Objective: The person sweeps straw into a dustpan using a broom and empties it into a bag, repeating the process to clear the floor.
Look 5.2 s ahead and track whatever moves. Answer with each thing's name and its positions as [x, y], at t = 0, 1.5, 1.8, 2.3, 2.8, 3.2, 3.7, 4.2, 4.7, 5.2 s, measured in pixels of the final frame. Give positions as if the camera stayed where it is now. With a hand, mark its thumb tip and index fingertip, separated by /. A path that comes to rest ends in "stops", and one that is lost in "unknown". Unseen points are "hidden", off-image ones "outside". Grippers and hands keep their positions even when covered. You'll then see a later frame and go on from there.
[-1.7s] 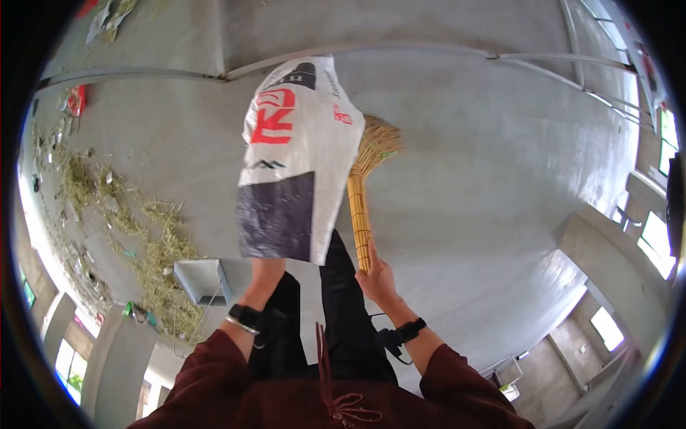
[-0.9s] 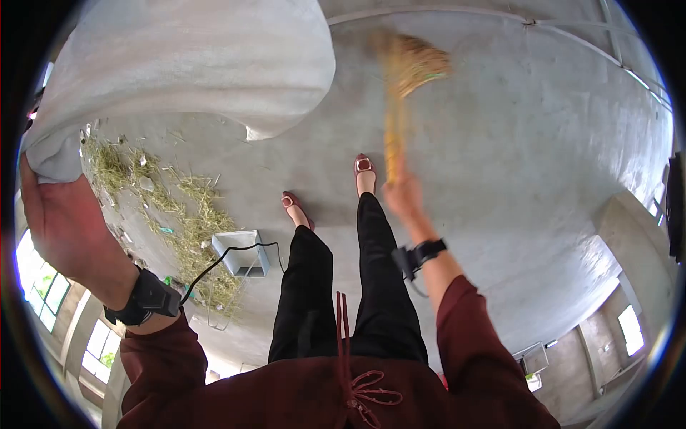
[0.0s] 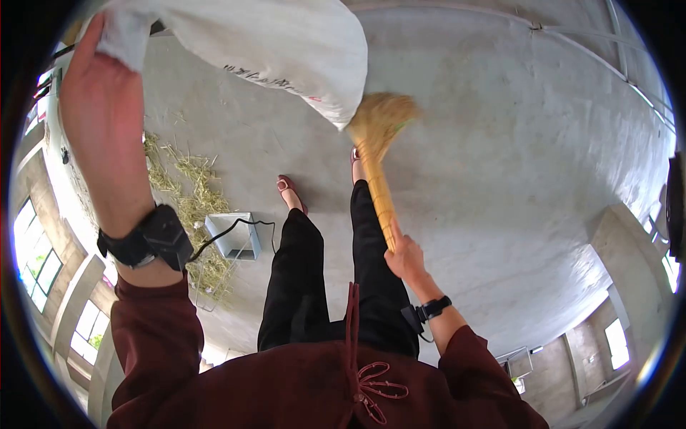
white printed woven sack: [273, 48] outside stops
short straw broom: [373, 166] [247, 220] [231, 217] [180, 187] [230, 220] [195, 256] [267, 311] [234, 299] [286, 331] [275, 335]
metal dustpan with wire handle: [233, 236] [233, 236] [232, 239] [229, 240] [239, 257] [289, 279] [352, 291] [378, 281] [374, 281] [382, 278]
left hand: [95, 30]/[110, 9] [214, 303]/[213, 312] [213, 297]/[206, 304] [211, 301]/[214, 302] [240, 331]/[241, 327] [289, 352]/[291, 348] [354, 367]/[357, 367] [389, 363]/[393, 360] [390, 360]/[392, 359] [394, 353]/[396, 353]
right hand: [393, 250]/[401, 217] [264, 254]/[266, 229] [251, 257]/[255, 230] [196, 206]/[195, 187] [234, 232]/[239, 225] [213, 280]/[211, 259] [271, 311]/[273, 303] [244, 309]/[238, 294] [285, 327]/[286, 324] [280, 339]/[279, 332]

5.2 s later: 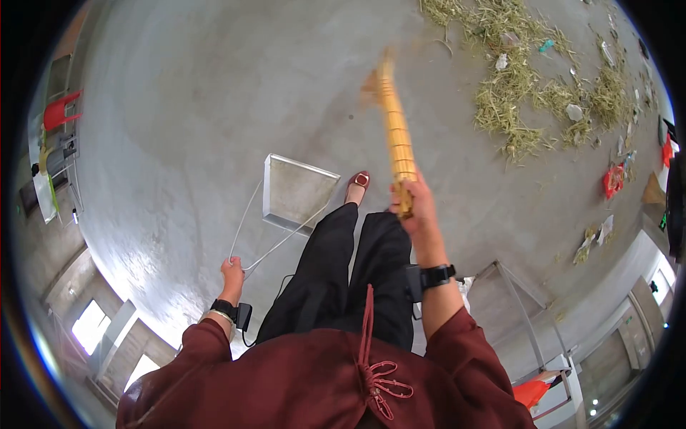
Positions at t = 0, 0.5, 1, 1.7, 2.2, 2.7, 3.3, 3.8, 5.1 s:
short straw broom: [396, 129] [360, 79] [350, 147] [498, 250] [436, 346] [448, 338] [466, 347] [477, 345] [497, 333]
metal dustpan with wire handle: [298, 194] [295, 196] [299, 196] [303, 182] [332, 179] [352, 200] [387, 204] [440, 209] [502, 141]
left hand: [237, 257]/[238, 260] [237, 259]/[237, 262] [234, 258]/[235, 261] [235, 228]/[234, 229] [252, 215]/[250, 212] [264, 226]/[261, 230] [304, 219]/[292, 222] [378, 230]/[368, 239] [510, 119]/[505, 124]
right hand: [404, 180]/[404, 162] [378, 110]/[376, 108] [372, 194]/[373, 176] [462, 310]/[479, 289] [419, 363]/[420, 359] [425, 364]/[433, 352] [442, 365]/[448, 355] [454, 363]/[460, 353] [463, 362]/[472, 351]

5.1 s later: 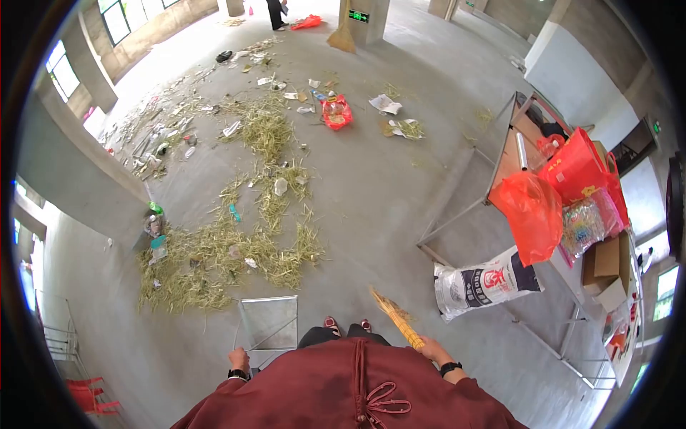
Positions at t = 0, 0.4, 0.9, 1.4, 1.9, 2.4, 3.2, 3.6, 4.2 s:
short straw broom: [399, 320] [405, 318] [367, 282] [267, 304] [262, 311] [243, 335] [237, 338] [248, 320] [257, 289]
metal dustpan with wire handle: [269, 324] [277, 330] [292, 325] [317, 306] [308, 313] [276, 329] [286, 325] [287, 319] [300, 290]
left hand: [242, 347]/[243, 352] [249, 350]/[249, 353] [266, 333]/[264, 333] [273, 303]/[287, 313] [253, 307]/[267, 309] [231, 332]/[246, 331] [225, 338]/[250, 336] [238, 318]/[254, 317] [268, 292]/[278, 295]
right hand: [417, 351]/[416, 338] [422, 346]/[419, 333] [391, 317]/[388, 299] [335, 332]/[314, 310] [368, 309]/[346, 261] unknown

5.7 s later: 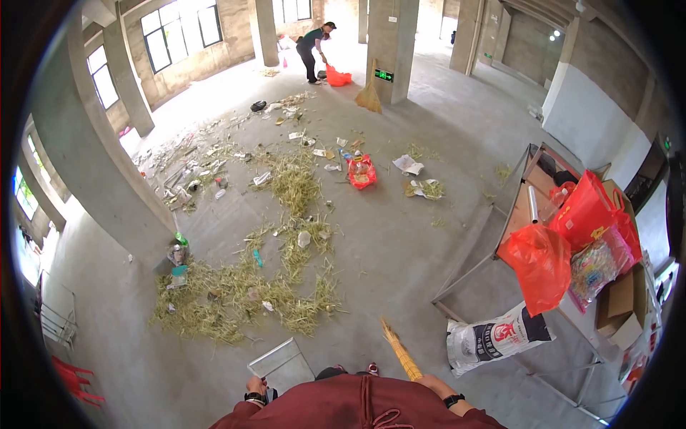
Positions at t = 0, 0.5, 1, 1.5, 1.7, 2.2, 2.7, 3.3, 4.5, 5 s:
short straw broom: [402, 353] [388, 356] [397, 364] [401, 362] [397, 363] [395, 363] [397, 362] [395, 361] stops
metal dustpan with wire handle: [282, 367] [298, 359] [293, 362] [285, 367] [286, 366] stops
left hand: [256, 376]/[259, 375] [264, 372]/[267, 373] [259, 371]/[263, 372] [254, 376]/[255, 375] [254, 377]/[255, 376] [257, 375]/[259, 375] [256, 375]/[262, 376] [269, 379]/[268, 383] [261, 371]/[265, 374] [262, 374]/[265, 374]

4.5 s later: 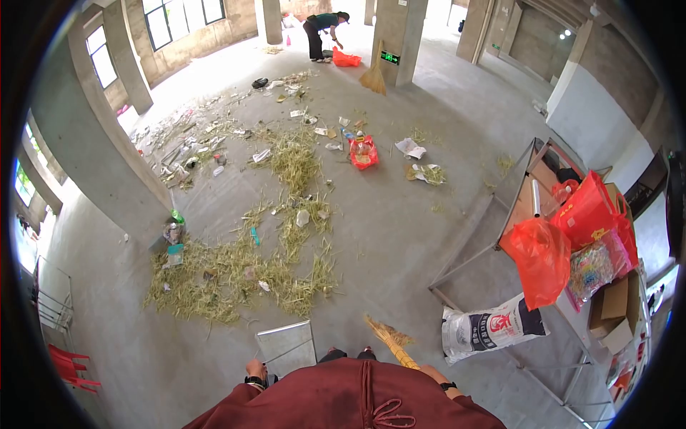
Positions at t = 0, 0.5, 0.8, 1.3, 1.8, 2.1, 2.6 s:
short straw broom: [393, 344] [393, 342] [397, 345] [398, 337] [404, 332] [410, 317] [425, 262]
metal dustpan with wire handle: [286, 347] [289, 349] [289, 349] [298, 347] [296, 341] [292, 341] [307, 309]
left hand: [258, 355]/[262, 358] [259, 358]/[262, 357] [270, 367]/[268, 368] [272, 368]/[271, 373] [263, 352]/[267, 359] [261, 345]/[264, 350] [278, 322]/[277, 325]
right hand: [407, 374]/[416, 374] [407, 373]/[415, 372] [408, 373]/[414, 370] [411, 371]/[416, 370] [407, 361]/[409, 362] [410, 344]/[411, 345] [429, 289]/[428, 291]

